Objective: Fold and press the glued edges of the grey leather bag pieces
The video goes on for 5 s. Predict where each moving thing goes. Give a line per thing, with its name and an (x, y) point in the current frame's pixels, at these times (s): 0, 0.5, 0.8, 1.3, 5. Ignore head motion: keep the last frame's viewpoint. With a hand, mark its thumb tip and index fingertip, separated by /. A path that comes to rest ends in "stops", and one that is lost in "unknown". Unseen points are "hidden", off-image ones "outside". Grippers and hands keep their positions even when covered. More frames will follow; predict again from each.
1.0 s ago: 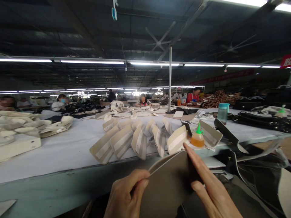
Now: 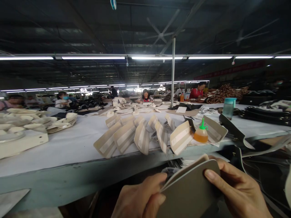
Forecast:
grey leather bag piece: (189, 191) (194, 191) (192, 192) (195, 193) (201, 212)
left hand: (157, 190)/(167, 179) (164, 184)/(172, 187) (168, 185)/(176, 187) (173, 184)/(181, 182) unknown
right hand: (203, 168)/(206, 178) (206, 172)/(210, 176) (203, 172)/(207, 179) (204, 171)/(208, 180) (200, 190)/(206, 210)

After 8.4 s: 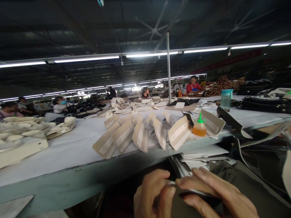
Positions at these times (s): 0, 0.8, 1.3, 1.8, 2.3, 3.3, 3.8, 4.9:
grey leather bag piece: hidden (184, 190) (170, 184) (160, 181) (153, 177) (163, 186) (169, 192) (176, 193)

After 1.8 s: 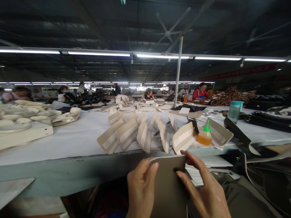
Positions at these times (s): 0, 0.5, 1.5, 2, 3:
grey leather bag piece: (168, 185) (160, 179) (171, 190) (178, 197) (185, 200)
left hand: (157, 161)/(160, 163) (148, 155)/(148, 163) (163, 170)/(169, 168) (166, 177)/(170, 173) (169, 185)/(179, 183)
right hand: (181, 170)/(185, 151) (174, 178)/(183, 153) (175, 182)/(173, 172) (179, 184)/(183, 194) (180, 175)/(187, 185)

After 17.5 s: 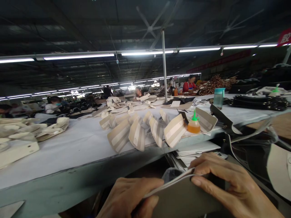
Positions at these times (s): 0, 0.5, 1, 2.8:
grey leather bag piece with beige backing: (182, 199) (183, 200) (179, 200) (187, 195)
right hand: (193, 176)/(198, 184) (195, 174)/(198, 183) (190, 171)/(192, 178) (205, 153)/(190, 191)

